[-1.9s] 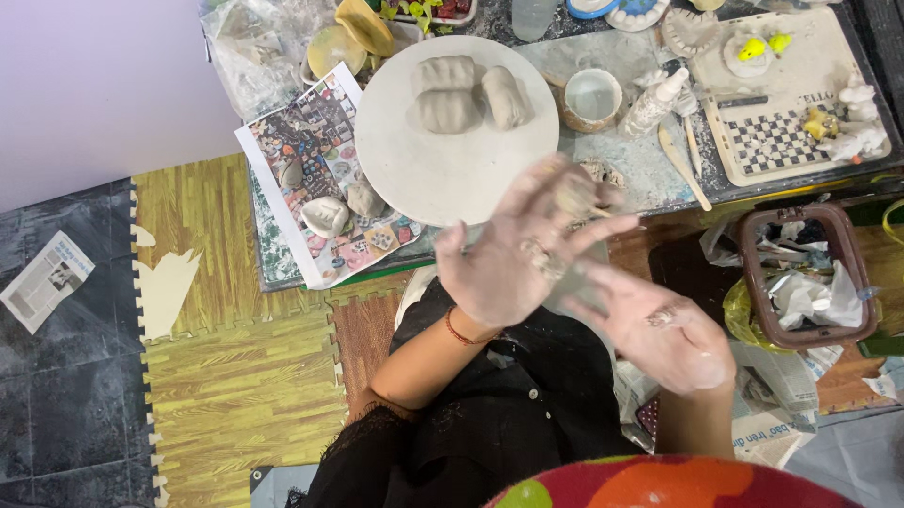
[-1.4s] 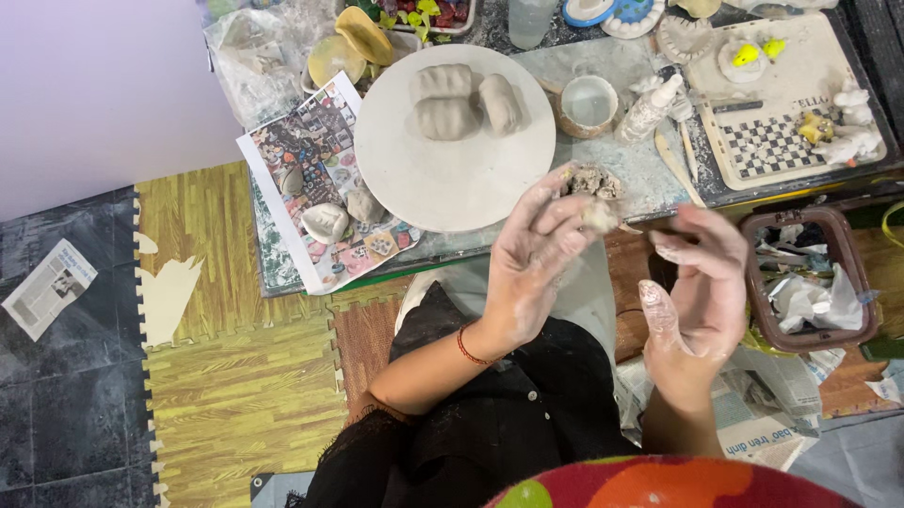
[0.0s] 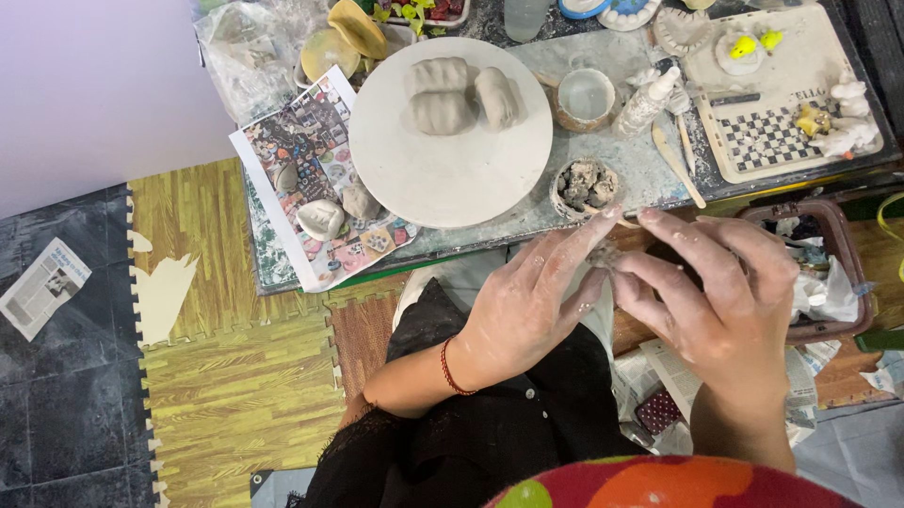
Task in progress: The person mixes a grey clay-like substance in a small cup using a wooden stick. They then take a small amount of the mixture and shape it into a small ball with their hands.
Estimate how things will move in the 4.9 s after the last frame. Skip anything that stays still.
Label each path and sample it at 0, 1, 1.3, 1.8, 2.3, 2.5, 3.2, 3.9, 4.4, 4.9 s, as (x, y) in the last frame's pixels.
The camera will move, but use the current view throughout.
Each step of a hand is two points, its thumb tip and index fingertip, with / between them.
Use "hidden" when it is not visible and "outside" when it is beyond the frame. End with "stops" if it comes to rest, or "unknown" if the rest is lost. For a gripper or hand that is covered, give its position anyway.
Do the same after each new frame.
small grey-yellow clay ball: (602, 258) (612, 259) (612, 259) (612, 254) (618, 260) (617, 263) (620, 266) (629, 267) (624, 269) (626, 255)
left hand: (599, 280)/(603, 211) (603, 280)/(597, 199) (609, 284)/(605, 218) (601, 275)/(607, 211) (600, 284)/(589, 189) (602, 282)/(594, 191) (599, 278)/(582, 212) (602, 278)/(598, 195) (606, 283)/(593, 212) (605, 274)/(581, 208)
right hand: (618, 267)/(631, 261) (625, 275)/(647, 261) (629, 274)/(650, 262) (640, 264)/(650, 259) (637, 270)/(659, 258) (633, 271)/(654, 262) (641, 278)/(654, 271) (644, 284)/(664, 274) (646, 285)/(667, 285) (647, 282)/(670, 276)

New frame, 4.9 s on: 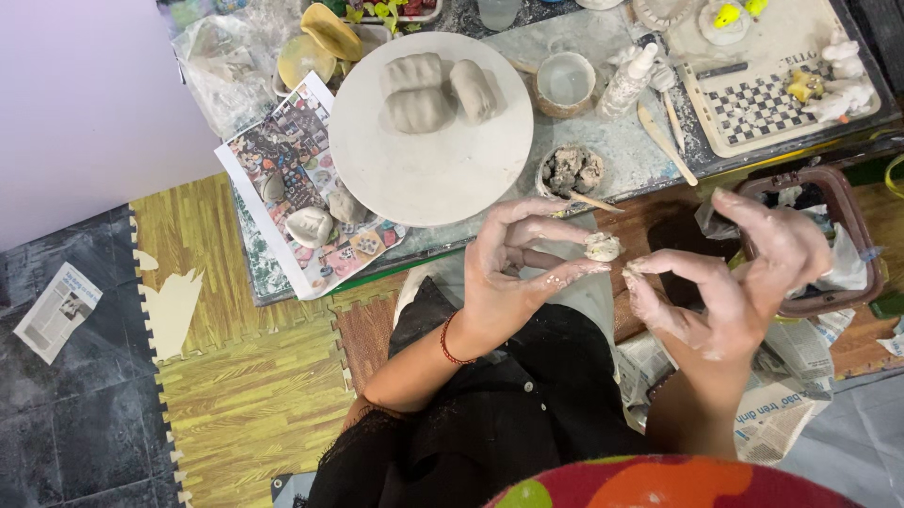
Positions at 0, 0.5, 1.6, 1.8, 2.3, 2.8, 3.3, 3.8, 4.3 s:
small grey-yellow clay ball: (603, 247) (606, 259) (614, 254) (611, 248) (611, 201) (598, 197) (603, 234) (599, 321) (601, 338)
crumbly grey clay clump: hidden hidden (521, 269) (523, 263) (572, 274) (565, 269) (523, 254) (528, 288) (532, 297)
left hand: (584, 267)/(554, 202) (585, 279)/(568, 238) (579, 268)/(562, 207) (582, 261)/(567, 200) (583, 217)/(593, 182) (574, 215)/(585, 179) (584, 259)/(579, 177) (578, 331)/(621, 236) (571, 341)/(619, 258)
right hand: (627, 273)/(649, 266) (619, 277)/(638, 260) (621, 273)/(645, 268) (623, 282)/(643, 270) (594, 286)/(626, 277) (580, 290)/(595, 274) (639, 282)/(622, 281) (650, 275)/(651, 268) (658, 260)/(643, 255)

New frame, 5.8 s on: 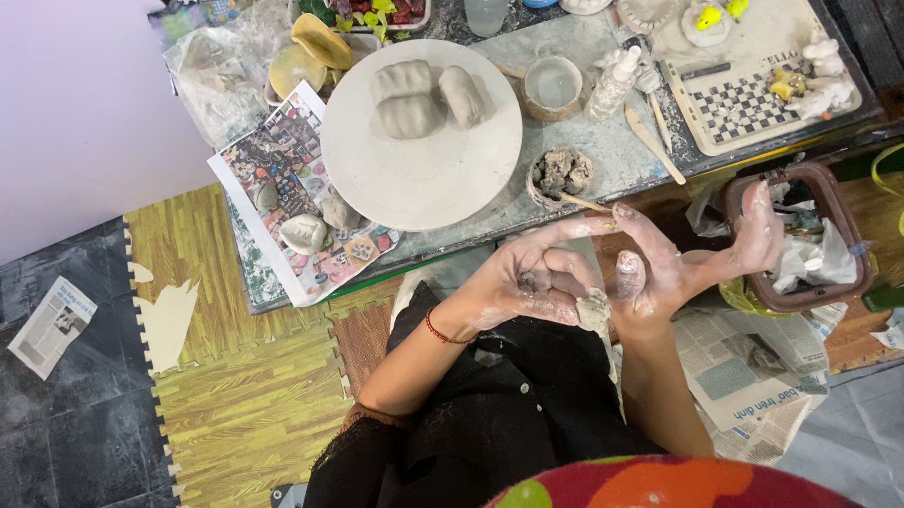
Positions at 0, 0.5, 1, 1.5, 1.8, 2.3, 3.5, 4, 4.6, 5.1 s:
small grey-yellow clay ball: (593, 310) (589, 305) (589, 243) (590, 255) (591, 255) (585, 250) (595, 272) (597, 270) (584, 238) (567, 198)
crumbly grey clay clump: (533, 282) (530, 279) (511, 259) (510, 269) (504, 274) (508, 262) hidden hidden (538, 294) (539, 265)
left hand: (566, 312)/(608, 224) (561, 313)/(600, 221) (568, 265)/(536, 167) (568, 271)/(535, 178) (566, 271)/(531, 185) (558, 262)/(531, 171) (572, 276)/(576, 202) (570, 275)/(580, 207) (562, 243)/(578, 194) (544, 210)/(553, 172)
right hand: (633, 255)/(626, 208) (694, 237)/(634, 214) (622, 263)/(646, 226) (607, 285)/(654, 242) (614, 272)/(668, 245) (596, 286)/(649, 244) (597, 286)/(679, 260) (602, 287)/(628, 265) (599, 290)/(665, 262) (589, 292)/(602, 249)

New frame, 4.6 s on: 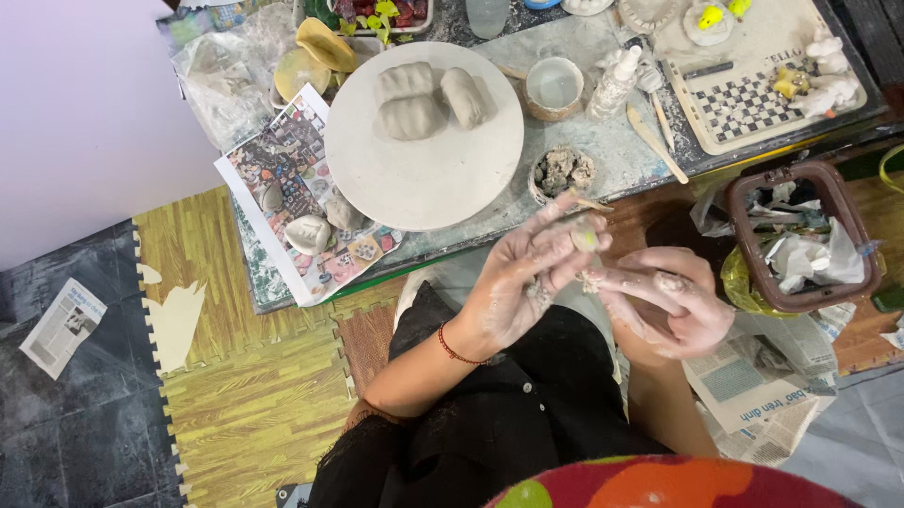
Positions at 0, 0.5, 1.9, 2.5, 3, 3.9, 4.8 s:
small grey-yellow clay ball: (583, 237) (567, 197) (539, 199) (581, 246) (594, 272) (596, 295) (598, 305)
crumbly grey clay clump: (538, 294) (539, 264) (524, 258) (534, 285) (543, 302) (549, 319) hidden
left hand: (561, 242)/(577, 194) (543, 210)/(552, 173) (519, 218)/(519, 163) (552, 258)/(552, 187) (570, 274)/(584, 206) (578, 292)/(596, 223) (580, 309)/(579, 225)
right hand: (600, 289)/(663, 259) (590, 291)/(601, 247) (600, 250)/(607, 223) (577, 274)/(622, 233) (574, 284)/(604, 260) (597, 310)/(607, 272) (602, 315)/(619, 306)

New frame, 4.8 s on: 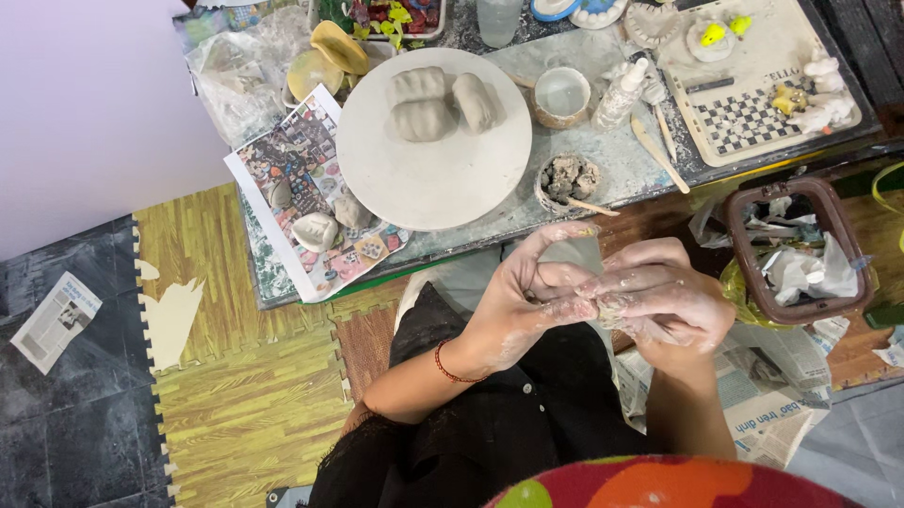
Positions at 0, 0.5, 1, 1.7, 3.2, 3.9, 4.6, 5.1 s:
small grey-yellow clay ball: (603, 306) (595, 305) (599, 318) (594, 312) (575, 290) (586, 298) (565, 264) (544, 220)
crumbly grey clay clump: hidden hidden (516, 316) (512, 323) hidden (536, 347) (532, 328) (529, 292)
left hand: (586, 310)/(586, 229) (575, 308)/(563, 228) (573, 322)/(543, 247) (571, 322)/(530, 268) (555, 306)/(548, 229) (566, 304)/(571, 239) (537, 270)/(550, 208) (516, 229)/(533, 181)
right hand: (607, 316)/(623, 308) (592, 300)/(608, 305) (604, 322)/(611, 290) (611, 316)/(618, 262) (593, 282)/(674, 249) (601, 305)/(611, 317) (616, 291)/(682, 277) (553, 293)/(561, 278)

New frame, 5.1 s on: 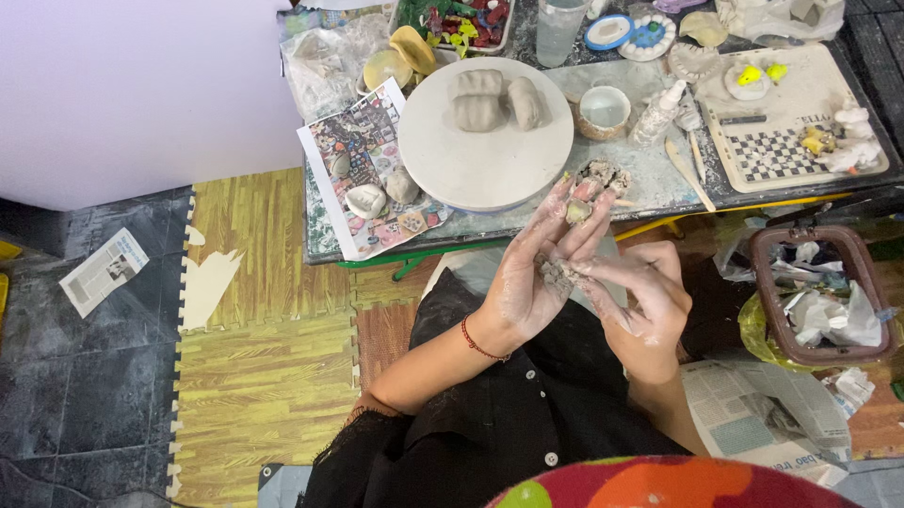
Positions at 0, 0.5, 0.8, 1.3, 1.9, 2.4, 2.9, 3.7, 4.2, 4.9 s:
small grey-yellow clay ball: (578, 212) (577, 215) (576, 216) (584, 218) (575, 211) (564, 205) (563, 208) (581, 227) (591, 261) (624, 280)
crumbly grey clay clump: (557, 275) (552, 271) (553, 271) (558, 270) (551, 277) (545, 264) (543, 270) (551, 276) (533, 286) hidden
left hand: (552, 213)/(571, 178) (552, 218)/(568, 179) (552, 215)/(566, 178) (562, 219)/(574, 185) (555, 214)/(564, 175) (543, 208)/(548, 167) (542, 214)/(554, 172) (562, 235)/(540, 167) (584, 281)/(524, 180) (591, 286)/(619, 252)
right hand: (579, 279)/(589, 261) (566, 280)/(561, 260) (577, 277)/(574, 254) (563, 284)/(593, 268) (555, 302)/(561, 271) (621, 292)/(571, 258) (562, 315)/(555, 259) (594, 279)/(636, 231) (589, 280)/(655, 235) (595, 302)/(680, 255)

